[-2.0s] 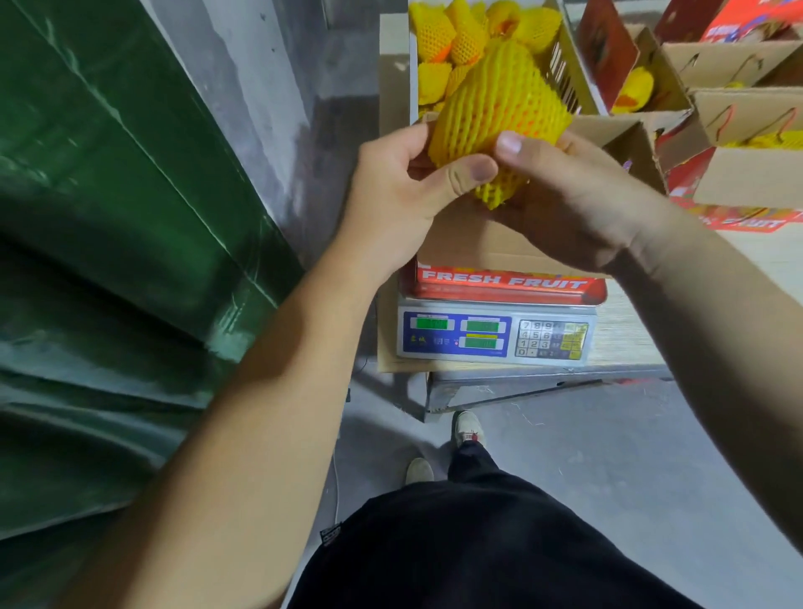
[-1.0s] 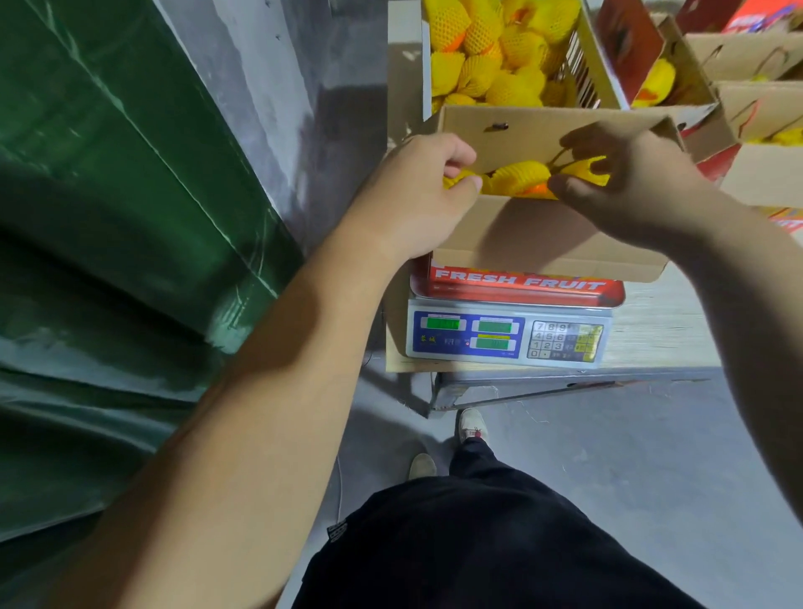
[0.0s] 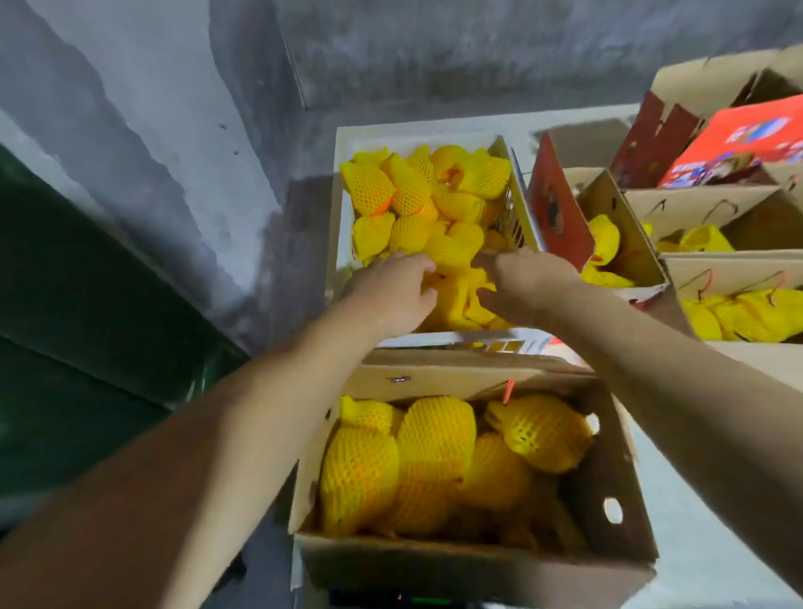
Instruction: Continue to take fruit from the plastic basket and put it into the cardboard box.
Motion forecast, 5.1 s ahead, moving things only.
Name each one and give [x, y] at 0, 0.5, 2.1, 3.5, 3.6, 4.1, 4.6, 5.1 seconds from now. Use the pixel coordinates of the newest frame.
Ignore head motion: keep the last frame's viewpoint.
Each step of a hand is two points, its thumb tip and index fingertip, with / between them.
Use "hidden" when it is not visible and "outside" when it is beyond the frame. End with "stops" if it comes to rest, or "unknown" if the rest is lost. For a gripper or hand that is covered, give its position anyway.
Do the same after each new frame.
fruit in yellow foam net: hidden [481, 310] [409, 433] hidden hidden [399, 425] stops
fruit in yellow foam net: hidden [391, 270] [269, 501] outside outside outside outside outside
left hand: [435, 290]/[434, 268] [434, 280]/[410, 263] [204, 523]/[249, 448] outside outside outside outside outside
right hand: [480, 296]/[477, 263] [483, 330]/[477, 288] [394, 546]/[440, 387] outside outside outside outside/[456, 571] outside

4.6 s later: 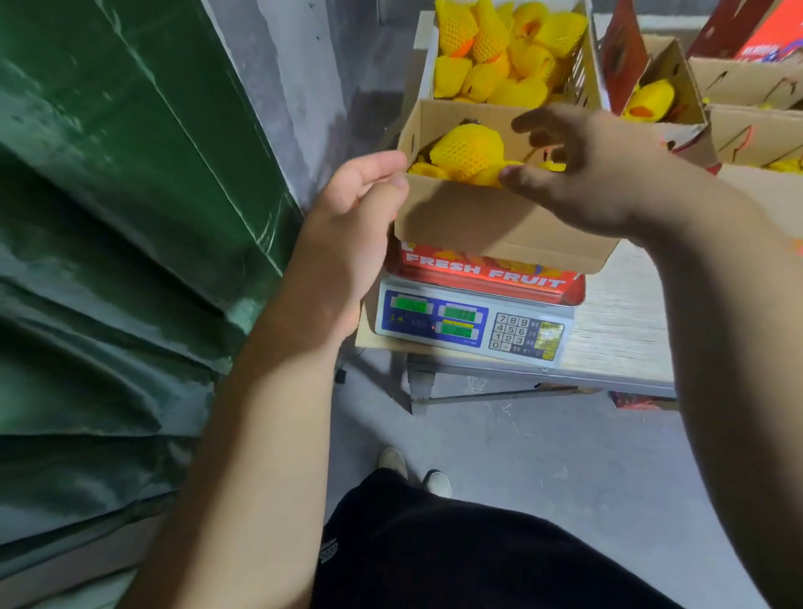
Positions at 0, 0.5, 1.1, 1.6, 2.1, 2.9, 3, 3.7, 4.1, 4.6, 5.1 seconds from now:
fruit in yellow foam net: [561, 31] [561, 31] [561, 31] [561, 31] [561, 31] [551, 28] outside [540, 47] [661, 55] [617, 139] [586, 198]
left hand: [400, 179]/[412, 159] [380, 202]/[393, 181] [389, 164]/[402, 145] [403, 93]/[421, 80] [484, 47]/[498, 32] [488, 90]/[490, 84] [497, 57]/[492, 46] [494, 80]/[505, 28] [444, 116]/[454, 101] [433, 156]/[449, 142] [401, 196]/[414, 176]
right hand: [501, 172]/[515, 125] [454, 180]/[451, 128] [519, 153]/[539, 110] [486, 188]/[504, 167] [509, 141]/[503, 140] [555, 51]/[565, 10] [538, 2]/outside [554, 5]/[509, 29] [601, 95]/[680, 11] [469, 189]/[480, 149] [441, 208]/[422, 157]

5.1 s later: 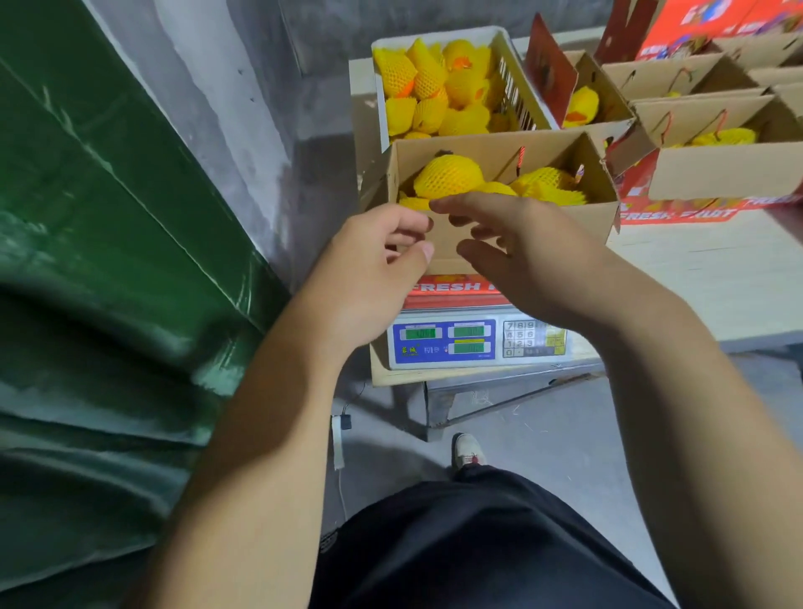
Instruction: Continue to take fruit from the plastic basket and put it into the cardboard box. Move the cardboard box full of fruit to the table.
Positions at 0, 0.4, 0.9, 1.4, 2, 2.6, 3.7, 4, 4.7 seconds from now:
cardboard fruit box with red print: [496, 213] [496, 213] [494, 207] [512, 210] [794, 241] outside [789, 295] outside outside
cardboard fruit box with red print: [709, 157] [709, 157] [709, 157] [709, 157] [709, 157] [709, 157] [709, 157] [709, 157] [598, 207]
left hand: [425, 237]/[429, 215] [418, 207]/[435, 192] [410, 171]/[409, 148] [435, 158]/[452, 144] [725, 133]/[753, 104] outside outside outside [665, 148]/[637, 130]
right hand: [464, 239]/[436, 197] [498, 237]/[478, 199] [586, 187]/[596, 156] [633, 169]/[620, 180] outside outside outside outside [777, 151]/[777, 129]

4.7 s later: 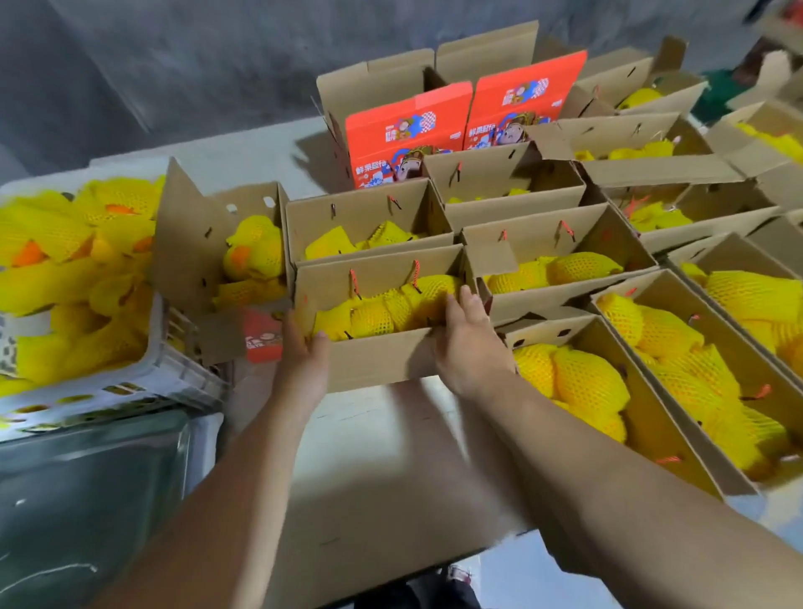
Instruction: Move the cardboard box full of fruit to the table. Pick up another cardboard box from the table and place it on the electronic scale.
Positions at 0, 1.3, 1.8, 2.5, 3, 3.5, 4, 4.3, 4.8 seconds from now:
cardboard fruit box with red print: [383, 316] [343, 480] [362, 491] [85, 466] [56, 496] [67, 458] stops
left hand: [321, 335]/[296, 307] [236, 552]/[200, 522] [233, 596]/[218, 528] outside outside outside outside outside outside
right hand: [440, 337]/[450, 299] [420, 463]/[436, 420] [461, 472]/[437, 457] [88, 568]/[24, 527] outside outside outside outside outside

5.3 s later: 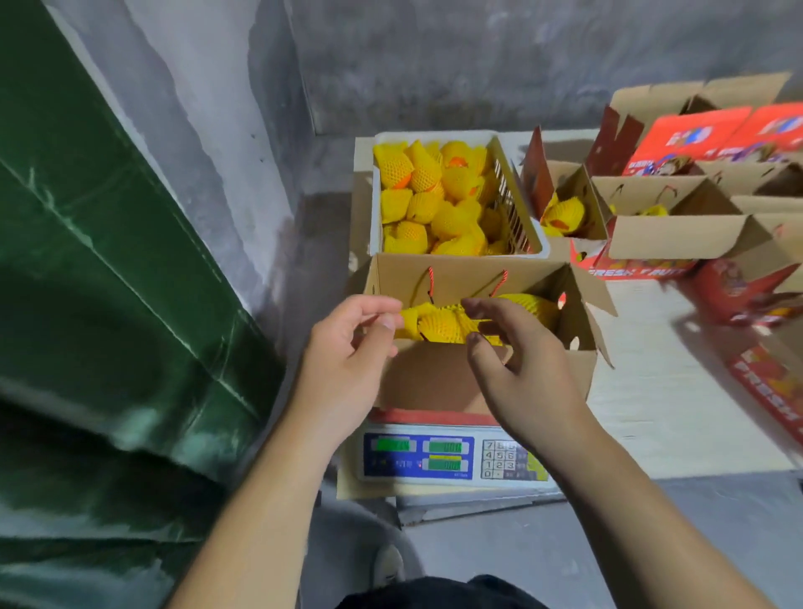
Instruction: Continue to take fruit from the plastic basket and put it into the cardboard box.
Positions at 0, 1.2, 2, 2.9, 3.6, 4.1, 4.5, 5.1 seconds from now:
fruit in yellow foam net: [394, 166] [398, 169] [423, 164] [443, 300] [461, 303] stops
fruit in yellow foam net: [457, 154] [457, 154] [457, 154] [535, 220] [343, 324] [316, 348] [396, 295] hidden
fruit in yellow foam net: [462, 183] [458, 180] hidden [550, 284] [477, 335] [489, 356] [550, 357] [482, 355]
left hand: [384, 316]/[401, 306] [414, 189]/[401, 150] [441, 151]/[425, 135] [441, 275]/[426, 227] [332, 311]/[332, 297] [300, 344]/[299, 330] [402, 276]/[345, 234] [429, 364]/[438, 336]
right hand: [473, 333]/[464, 300] [456, 182]/[458, 137] [468, 178]/[455, 150] [515, 251]/[500, 265] [492, 291]/[439, 303] [495, 329]/[459, 319] [560, 326]/[524, 309] [500, 343]/[457, 321]

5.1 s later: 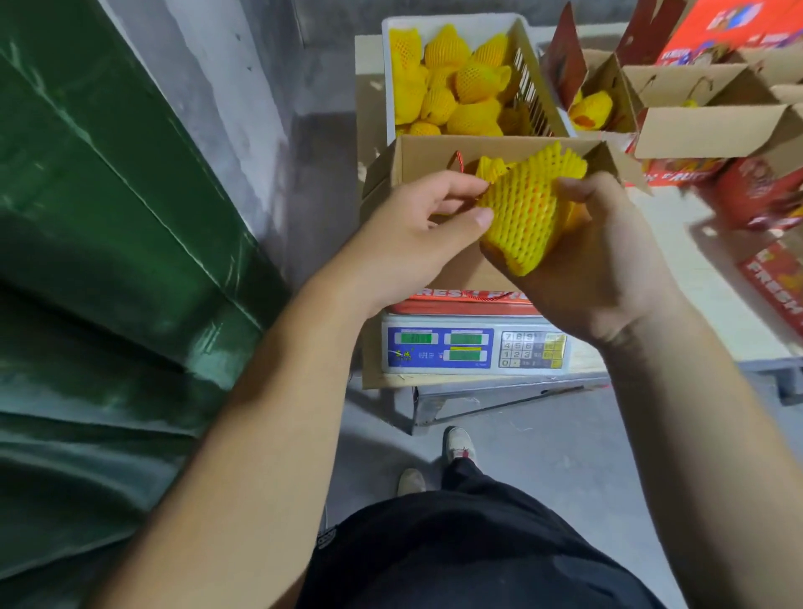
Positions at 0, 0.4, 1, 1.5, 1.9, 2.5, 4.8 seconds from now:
fruit in yellow foam net: [529, 207] [497, 198] [644, 99] [564, 204] stops
left hand: [478, 213]/[484, 190] [452, 231]/[452, 183] [411, 207]/[419, 182] [406, 209]/[418, 197] [410, 206]/[424, 194] [487, 97]/[497, 86] [454, 106]/[428, 83]
right hand: [552, 187]/[502, 177] [485, 199]/[459, 189] [596, 106]/[664, 72] [517, 206]/[526, 158] [455, 218]/[450, 182] [493, 108]/[482, 71] [455, 146]/[460, 115]

